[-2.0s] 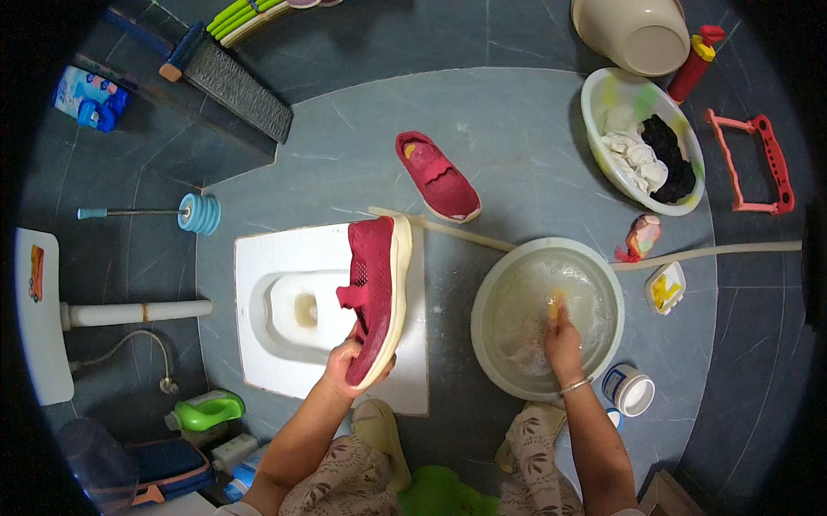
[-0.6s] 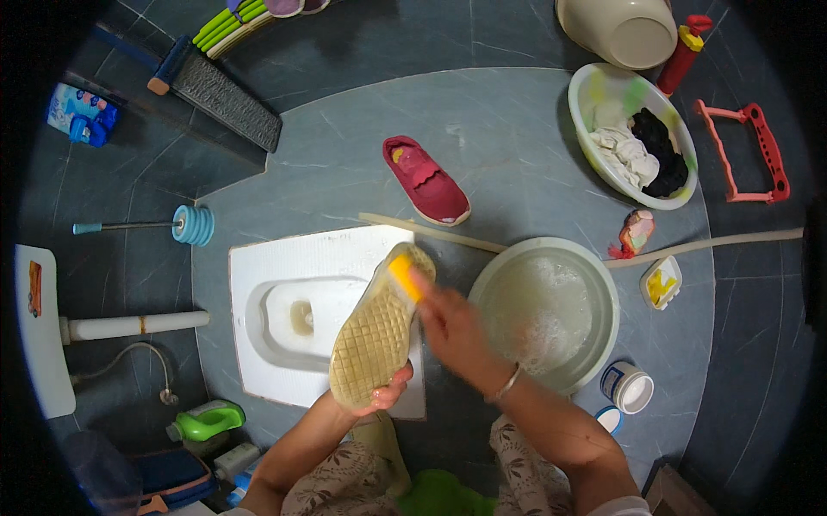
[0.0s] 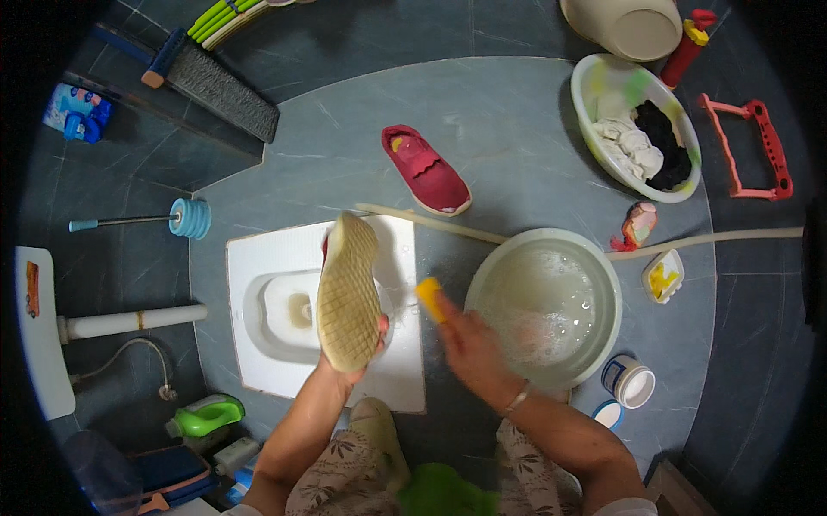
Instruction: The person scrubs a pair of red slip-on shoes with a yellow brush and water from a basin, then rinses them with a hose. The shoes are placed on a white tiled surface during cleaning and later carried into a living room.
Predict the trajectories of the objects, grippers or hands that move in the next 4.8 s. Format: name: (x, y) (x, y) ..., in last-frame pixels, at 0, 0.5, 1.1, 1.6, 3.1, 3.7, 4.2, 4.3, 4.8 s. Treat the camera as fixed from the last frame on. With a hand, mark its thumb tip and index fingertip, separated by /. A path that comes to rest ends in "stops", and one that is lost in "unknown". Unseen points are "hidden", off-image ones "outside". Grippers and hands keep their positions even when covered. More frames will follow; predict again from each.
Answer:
red slip-on shoe: (349, 292) (352, 195) (345, 204) stops
red slip-on shoe: (426, 170) (426, 170) (433, 183) (390, 305) (390, 335) (364, 306) (396, 343) (397, 334) (385, 315)
yellow scrub brush: (432, 299) (557, 297) (527, 309) (540, 289) (423, 275) (499, 289) (412, 264) (445, 248) (531, 280)
left hand: (348, 294)/(367, 283) (339, 213)/(330, 204) (407, 201)/(404, 190) (389, 324)/(378, 326) (407, 348)/(410, 337) (389, 338)/(364, 290) (402, 364)/(404, 333) (401, 365)/(401, 333) (403, 351)/(401, 322)
right hand: (446, 334)/(442, 298) (550, 322)/(559, 292) (538, 329)/(538, 298) (535, 314)/(538, 284) (445, 314)/(437, 277) (507, 321)/(508, 286) (431, 307)/(426, 267) (460, 288)/(460, 249) (535, 313)/(539, 278)

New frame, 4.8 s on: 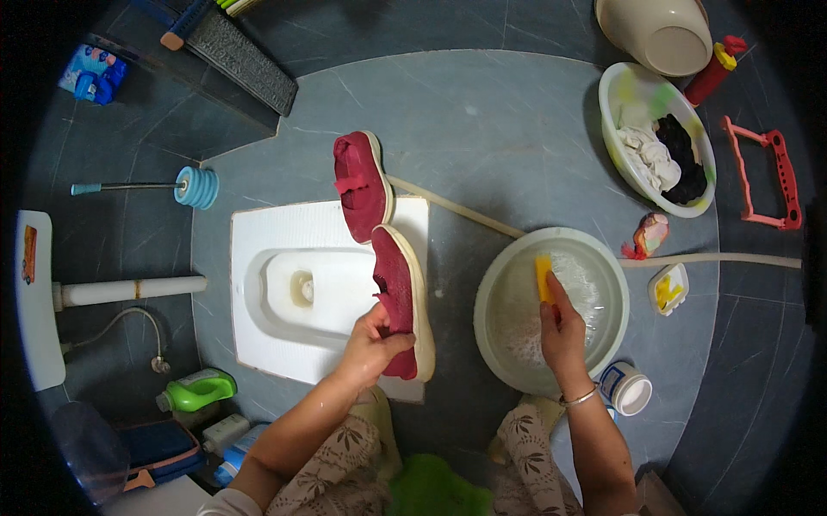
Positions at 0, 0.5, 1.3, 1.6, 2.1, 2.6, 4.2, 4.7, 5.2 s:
red slip-on shoe: (401, 301) (405, 335) (387, 324) (411, 349) (383, 309) (384, 309) (408, 276) (409, 246) (606, 205)
yellow scrub brush: (544, 279) (426, 276) (421, 314) (451, 263) (492, 296) (501, 281) (556, 290) (546, 287) (546, 287)
left hand: (412, 339)/(412, 309) (392, 373)/(413, 340) (352, 294)/(395, 300) (376, 314)/(411, 323) (368, 292)/(381, 289) (355, 291)/(385, 289) (403, 324)/(401, 305) (414, 273)/(405, 251) (742, 229)/(772, 198)
right hand: (545, 311)/(553, 277) (454, 309)/(448, 272) (449, 345)/(439, 312) (471, 299)/(467, 265) (504, 330)/(504, 299) (511, 315)/(514, 283) (560, 329)/(569, 299) (726, 285)/(745, 258) unknown

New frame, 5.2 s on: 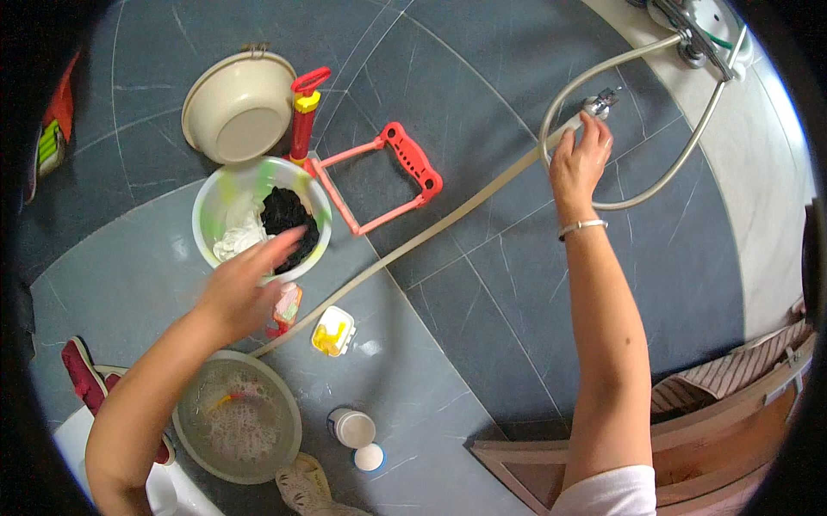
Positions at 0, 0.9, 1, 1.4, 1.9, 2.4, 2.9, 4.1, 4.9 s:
red slip-on shoe: (119, 382) (122, 398) (123, 399) (123, 402) (131, 401) (113, 384) (118, 387) (105, 375) (109, 377)
beige rubber hose: (388, 259) (388, 259) (388, 259) (263, 346) (273, 341) (242, 354) (247, 369) (285, 313) (275, 365)
chrome tap handle: (605, 99) (631, 119) hidden hidden hidden hidden hidden hidden hidden
left hand: (277, 284)/(299, 231) (509, 167)/(517, 137) (389, 200)/(391, 187) (162, 420)/(159, 410) (158, 426)/(151, 406) (138, 406)/(127, 382) (143, 425)/(134, 415) (129, 400)/(123, 387) (143, 419)/(133, 410)
right hand: (570, 130)/(585, 113) (637, 127)/(633, 106) unknown

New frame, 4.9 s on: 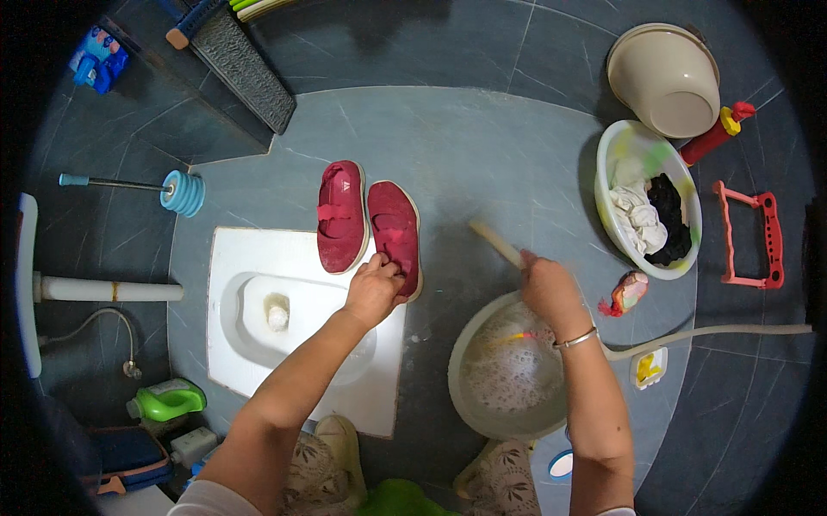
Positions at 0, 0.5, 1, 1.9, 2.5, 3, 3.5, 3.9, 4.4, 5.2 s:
red slip-on shoe: (341, 215) (341, 215) (356, 257) (358, 242) (372, 216) (374, 220) (374, 217) (375, 223) (361, 284) (353, 305)
red slip-on shoe: (397, 237) (422, 204) (422, 204) (422, 204) (422, 204) (422, 204) (422, 204) (421, 221) (409, 301) (401, 340)
beige rubber hose: (620, 355) (608, 347) (601, 350) (599, 351) (598, 352) (599, 356) (610, 359) (610, 361) (604, 354) (594, 347)
left hand: (403, 298)/(398, 282) (404, 241)/(406, 208) (365, 269)/(355, 253) (361, 268)/(348, 258) (403, 259)/(396, 245) (407, 262)/(406, 228) (421, 262)/(423, 219) (431, 278)/(418, 248) (405, 350)/(380, 316) (385, 394)/(364, 356)
right hand: (533, 277)/(524, 258) (510, 298)/(499, 279) (499, 308)/(490, 289) (495, 311)/(487, 291) (487, 310)/(480, 287) (504, 315)/(496, 291) (526, 304)/(521, 279) (529, 300)/(524, 276) (515, 304)/(505, 285) (478, 313)/(468, 293)

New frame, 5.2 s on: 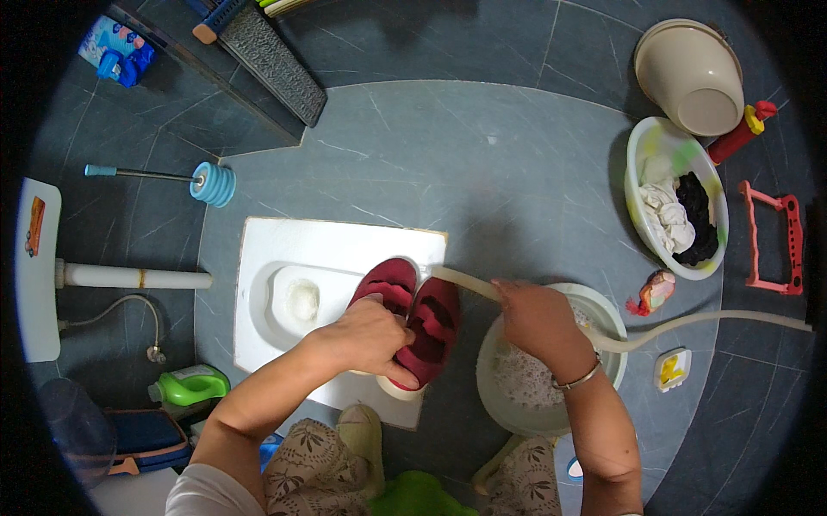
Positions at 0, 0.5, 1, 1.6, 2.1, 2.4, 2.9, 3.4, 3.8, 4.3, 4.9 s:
red slip-on shoe: (385, 293) (368, 271) (365, 233) (383, 237) (383, 237) (383, 237) (383, 237) (383, 240) stops
red slip-on shoe: (430, 330) (414, 303) (411, 231) (423, 213) (423, 213) (423, 213) (428, 221) (430, 234) (430, 247) stops
beige rubber hose: (620, 346) (624, 350) (623, 354) (615, 363) (620, 363) (623, 363) (625, 359) (627, 357) (668, 346) (623, 291) (588, 259)
left hand: (411, 384)/(392, 346) (400, 355)/(381, 319) (419, 276)/(400, 259) (437, 266)/(431, 226) (435, 264)/(426, 241) (439, 262)/(427, 232) (451, 266)/(436, 252) (449, 283)/(434, 269) (440, 311)/(421, 285) (445, 317)/(427, 280) (450, 330)/(430, 284)
right hand: (507, 307)/(498, 286) (526, 303)/(516, 282) (523, 313)/(513, 291) (510, 330)/(500, 304) (532, 314)/(527, 288) (542, 311)/(536, 278) (545, 308)/(539, 278) (545, 305)/(536, 277) (605, 260)/(611, 233) (619, 183)/(624, 174) (549, 125)/(547, 115)

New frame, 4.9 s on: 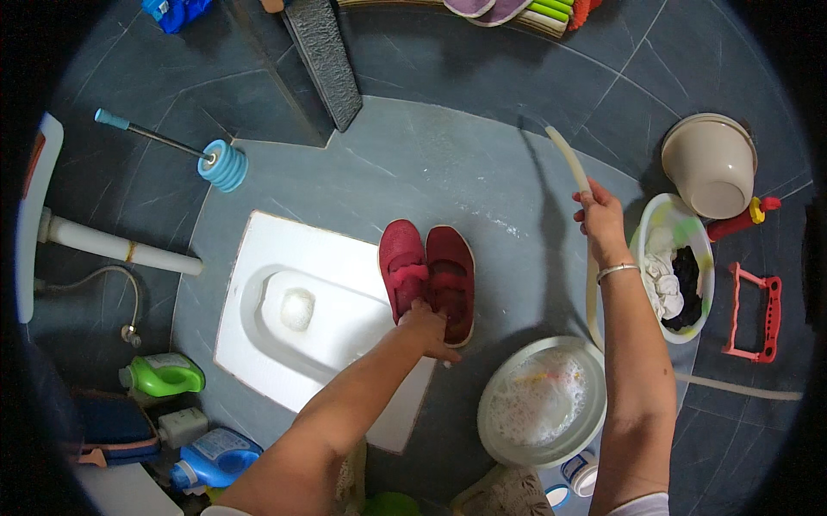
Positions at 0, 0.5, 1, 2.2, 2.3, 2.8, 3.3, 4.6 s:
red slip-on shoe: (404, 268) (406, 268) (408, 269) (408, 268) (406, 267) (404, 268) (392, 363) (306, 377)
red slip-on shoe: (451, 283) (452, 284) (453, 283) (453, 283) (452, 283) (450, 284) (442, 382) (344, 380)
beige rubber hose: (593, 316) (577, 290) (563, 269) (590, 296) (603, 308) (661, 374) (640, 397) (215, 286)
left hand: (453, 364)/(436, 316) (457, 365)/(439, 311) (456, 365)/(440, 312) (458, 368)/(441, 315) (457, 368)/(439, 315) (442, 345)/(432, 325) (429, 430)/(418, 418) (359, 427)/(352, 415)
right hand: (584, 191)/(581, 180) (541, 152)/(539, 138) (507, 142)/(503, 123) (552, 174)/(550, 155) (575, 184)/(576, 168) (561, 250)/(557, 234) (569, 316)/(565, 300) (255, 303)/(221, 277)

